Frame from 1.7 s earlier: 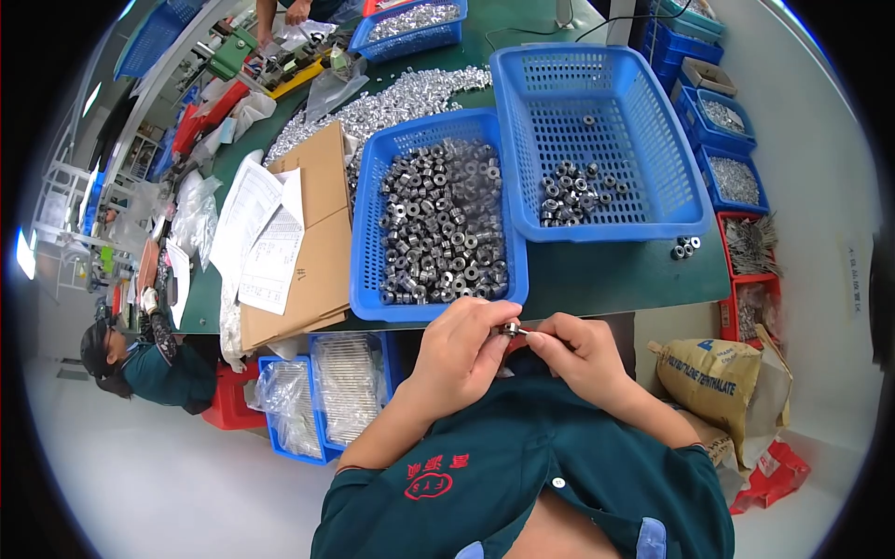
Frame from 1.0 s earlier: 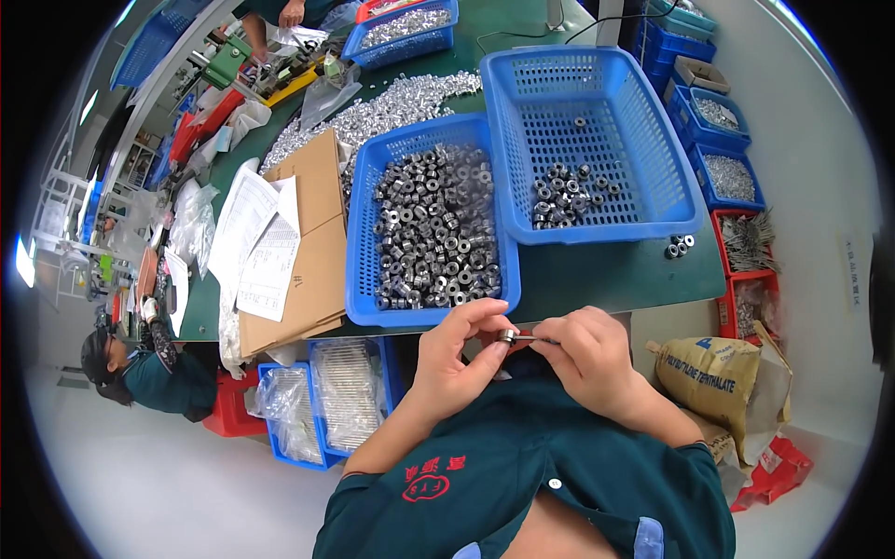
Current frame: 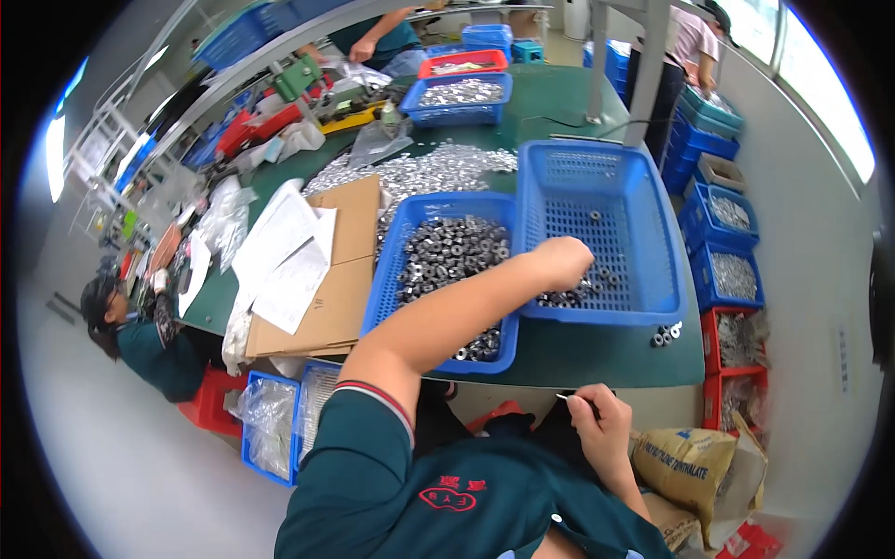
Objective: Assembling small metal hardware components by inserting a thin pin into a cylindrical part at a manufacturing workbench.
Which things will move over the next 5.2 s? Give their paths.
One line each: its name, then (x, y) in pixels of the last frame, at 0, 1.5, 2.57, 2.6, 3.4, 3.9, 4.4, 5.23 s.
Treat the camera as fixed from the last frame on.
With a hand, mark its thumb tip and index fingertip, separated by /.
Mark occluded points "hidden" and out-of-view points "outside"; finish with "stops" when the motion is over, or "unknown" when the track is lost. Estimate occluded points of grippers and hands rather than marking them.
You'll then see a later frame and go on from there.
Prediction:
thin metal pin tool with dark handle: (578, 400) (547, 395) (510, 384) (510, 385) (504, 385) (518, 376) (564, 399) (540, 409)
small cylindrical steel part: hidden (461, 332) (483, 376) (483, 376) (481, 379) (501, 364) hidden hidden
left hand: (566, 277)/(573, 276) (457, 343)/(458, 319) (478, 386)/(479, 371) (478, 386)/(479, 370) (475, 382)/(473, 366) (501, 374)/(503, 341) (564, 267)/(566, 266) (452, 297)/(454, 290)
right hand: (574, 397)/(576, 402) (534, 399)/(540, 392) (500, 390)/(520, 388) (500, 389)/(521, 387) (507, 388)/(520, 382) (526, 379)/(534, 386) (564, 398)/(564, 403) (537, 408)/(541, 409)

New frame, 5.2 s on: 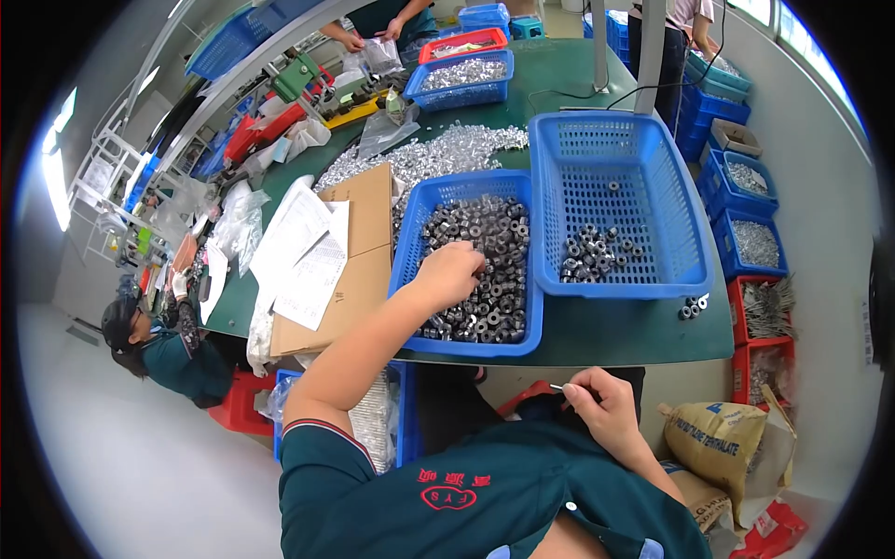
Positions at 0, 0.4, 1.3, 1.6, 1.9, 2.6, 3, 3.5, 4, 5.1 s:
thin metal pin tool with dark handle: (569, 390) (566, 388) (549, 367) (547, 370) (549, 369) (556, 369) (560, 369) (606, 369) (597, 377) (580, 366)
small cylindrical steel part: hidden hidden (509, 357) (514, 362) (516, 361) (518, 366) (530, 364) hidden hidden hidden
left hand: (474, 280)/(475, 272) (473, 279)/(479, 276) (502, 369)/(509, 333) (510, 372)/(515, 336) (510, 371)/(516, 334) (512, 373)/(521, 328) (518, 369)/(541, 322) (584, 256)/(592, 255) (543, 209)/(552, 205) (500, 348)/(502, 294)
right hand: (566, 389)/(570, 390) (565, 388)/(569, 389) (546, 376)/(549, 359) (545, 377)/(551, 362) (548, 368)/(553, 369) (549, 375)/(557, 367) (552, 375)/(567, 366) (602, 365)/(610, 368) (600, 377)/(608, 379) (567, 368)/(581, 359)

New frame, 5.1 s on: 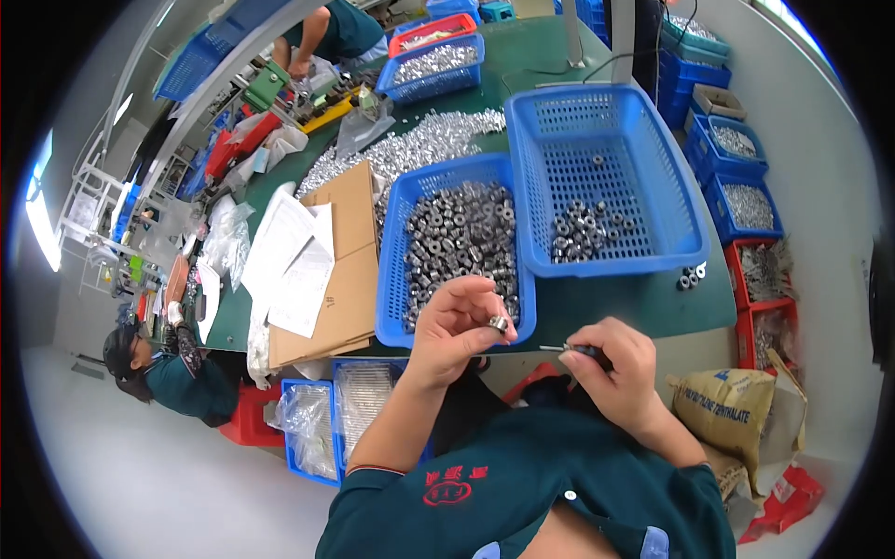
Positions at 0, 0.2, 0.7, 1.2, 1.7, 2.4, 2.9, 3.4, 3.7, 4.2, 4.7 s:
thin metal pin tool with dark handle: (578, 349) (559, 354) (550, 360) (552, 356) (560, 351) (615, 351) (589, 361) (584, 368) (582, 370) (564, 371) (552, 344)
small cylindrical steel part: (498, 324) (509, 343) (509, 350) (512, 354) hidden hidden hidden hidden hidden hidden hidden
small cylindrical steel part: hidden hidden hidden hidden hidden hidden hidden hidden (443, 209) (461, 278) (510, 336)
left hand: (493, 338)/(490, 283) (502, 356)/(502, 300) (506, 363)/(495, 311) (503, 357)/(505, 312) (510, 353)/(541, 310) (575, 228)/(580, 229) (444, 222)/(453, 214) (446, 224)/(457, 219) (444, 219)/(443, 206) (450, 284)/(461, 265) (502, 343)/(513, 324)
right hand: (564, 352)/(578, 342) (543, 361)/(559, 349) (537, 365)/(553, 359) (542, 361)/(556, 354) (551, 354)/(567, 350) (619, 354)/(627, 359) (584, 361)/(596, 362) (578, 369)/(588, 369) (573, 372)/(584, 370) (555, 373)/(566, 371) (540, 348)/(552, 343)

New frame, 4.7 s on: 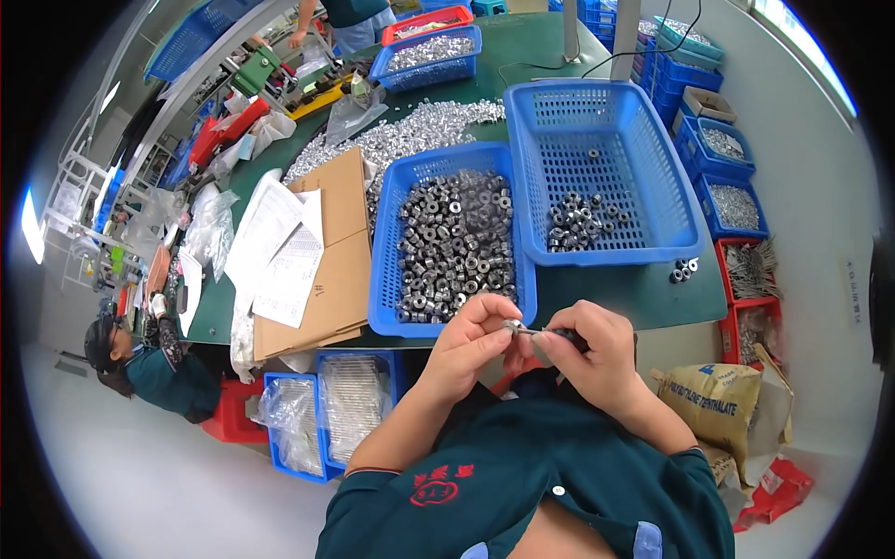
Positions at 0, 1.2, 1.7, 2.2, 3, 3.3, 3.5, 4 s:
thin metal pin tool with dark handle: (555, 334) (545, 336) (552, 336) (529, 343) (536, 339) (541, 344) (557, 343) (533, 362)
small cylindrical steel part: (512, 326) (516, 342) (509, 333) (507, 334) (517, 337) (521, 349) (526, 354) (521, 367)
left hand: (504, 333)/(515, 314) (516, 345)/(525, 331) (495, 335)/(509, 320) (499, 338)/(504, 320) (507, 340)/(514, 328) (510, 350)/(517, 340) (515, 359)/(521, 347) (517, 380)/(516, 351)
right hand: (543, 338)/(556, 333) (542, 340)/(559, 333) (538, 340)/(558, 336) (525, 347)/(543, 339) (542, 333)/(550, 356) (543, 341)/(546, 347) (544, 350)/(550, 346) (537, 354)/(538, 364)

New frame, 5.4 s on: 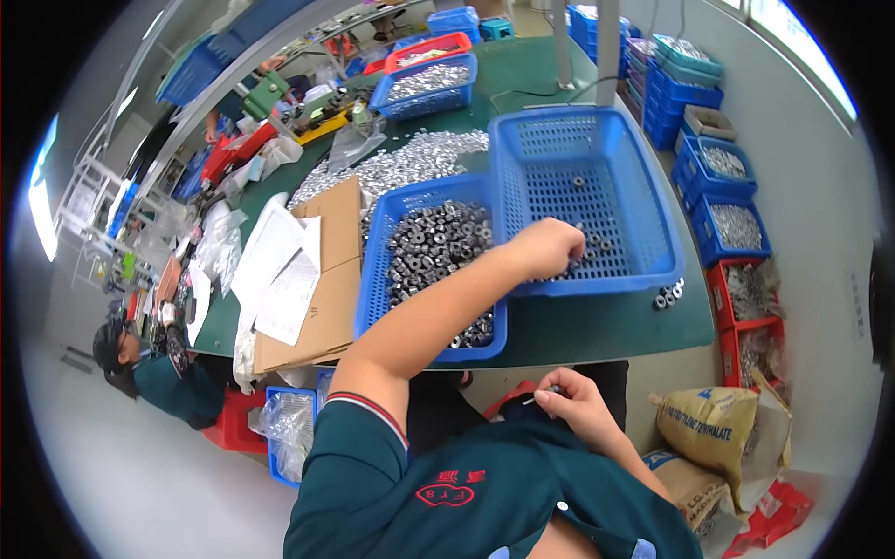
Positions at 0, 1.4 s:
left hand: (562, 257)/(576, 255) (438, 248)/(435, 228)

